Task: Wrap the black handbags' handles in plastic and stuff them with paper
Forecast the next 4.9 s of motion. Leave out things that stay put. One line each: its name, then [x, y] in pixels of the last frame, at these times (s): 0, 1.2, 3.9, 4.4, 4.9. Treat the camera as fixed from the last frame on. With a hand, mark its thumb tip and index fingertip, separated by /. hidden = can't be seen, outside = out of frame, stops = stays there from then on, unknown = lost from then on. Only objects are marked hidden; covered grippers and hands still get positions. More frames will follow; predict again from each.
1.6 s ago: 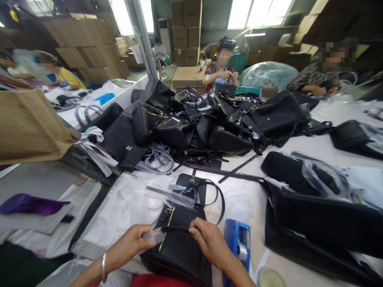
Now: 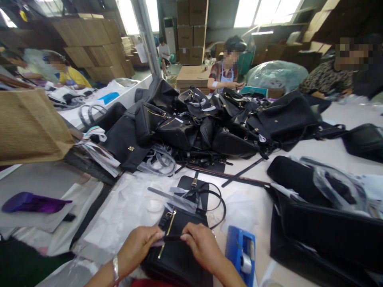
black handbag with gold zipper: [180, 243] [188, 227] [152, 241] [154, 259] [160, 261]
clear plastic strap sleeve: [159, 237] [200, 194] [70, 281] [123, 242] [123, 242]
left hand: [162, 232]/[160, 245] [196, 203]/[195, 208] unknown
right hand: [185, 236]/[184, 238] [197, 207]/[197, 196] [145, 261]/[154, 260] outside [168, 273]/[165, 274]

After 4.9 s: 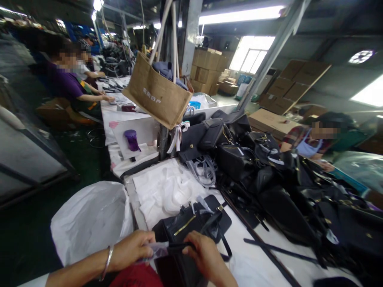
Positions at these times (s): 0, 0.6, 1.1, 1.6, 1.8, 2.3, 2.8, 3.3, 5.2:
black handbag with gold zipper: [186, 238] [193, 235] [189, 229] [195, 225] [192, 228] [197, 226] [201, 227] [202, 229] [196, 229]
clear plastic strap sleeve: [161, 246] [163, 252] [161, 239] [172, 233] [173, 225] [196, 214] [202, 215] [207, 214] [189, 229]
right hand: [187, 251]/[185, 250] [174, 259]/[168, 242] [177, 246]/[173, 245] unknown

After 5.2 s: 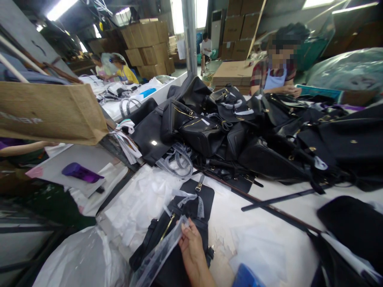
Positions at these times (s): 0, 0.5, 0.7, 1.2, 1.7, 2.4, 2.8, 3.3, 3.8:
black handbag with gold zipper: [174, 243] [172, 242] [173, 234] [179, 236] [179, 234] [183, 230] [185, 225] [188, 223] [191, 220]
clear plastic strap sleeve: [163, 251] [159, 256] [163, 254] [170, 228] [171, 235] [174, 221] [178, 215] [179, 212] [181, 207]
right hand: [183, 225]/[186, 218] [182, 229]/[181, 221] [182, 229]/[182, 221] [179, 233]/[177, 232] [174, 229]/[173, 230] [189, 222]/[179, 208] [188, 214]/[183, 210] [187, 209]/[181, 209] [188, 204]/[184, 204]

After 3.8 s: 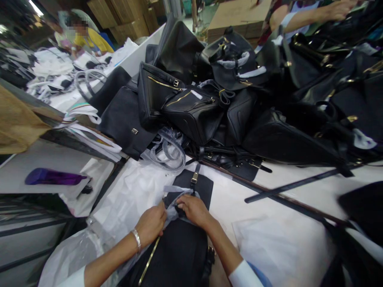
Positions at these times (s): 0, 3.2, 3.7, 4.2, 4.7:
black handbag with gold zipper: [178, 243] [181, 203] [171, 236] [171, 238] [172, 240]
clear plastic strap sleeve: [183, 191] hidden [153, 218] [190, 179] [223, 144]
clear plastic strap sleeve: [172, 211] hidden [162, 220] [200, 188] [238, 156]

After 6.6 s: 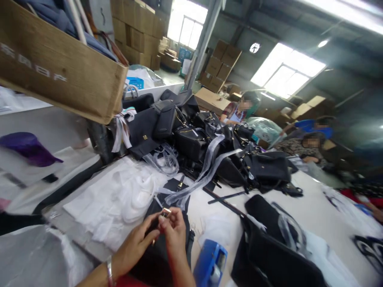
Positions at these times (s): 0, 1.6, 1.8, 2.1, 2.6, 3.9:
black handbag with gold zipper: [168, 235] hidden [183, 227] [181, 230] [181, 232] [154, 245]
small white wrapping paper: hidden [233, 226] [233, 226] [230, 226] [239, 214] [157, 229]
right hand: [163, 218]/[165, 218] [231, 224]/[231, 219] [232, 225]/[230, 221] [231, 225]/[229, 220] [241, 221]/[239, 222] [164, 216]/[162, 208]

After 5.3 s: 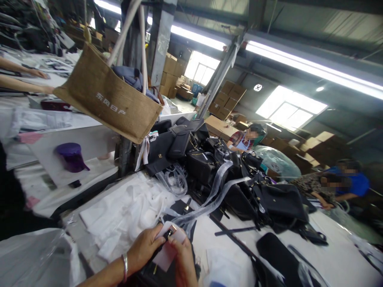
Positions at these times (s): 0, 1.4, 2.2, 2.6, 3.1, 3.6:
black handbag with gold zipper: [166, 255] [168, 258] [168, 259] [170, 261] stops
small white wrapping paper: [168, 246] [161, 242] [160, 240] [162, 242] stops

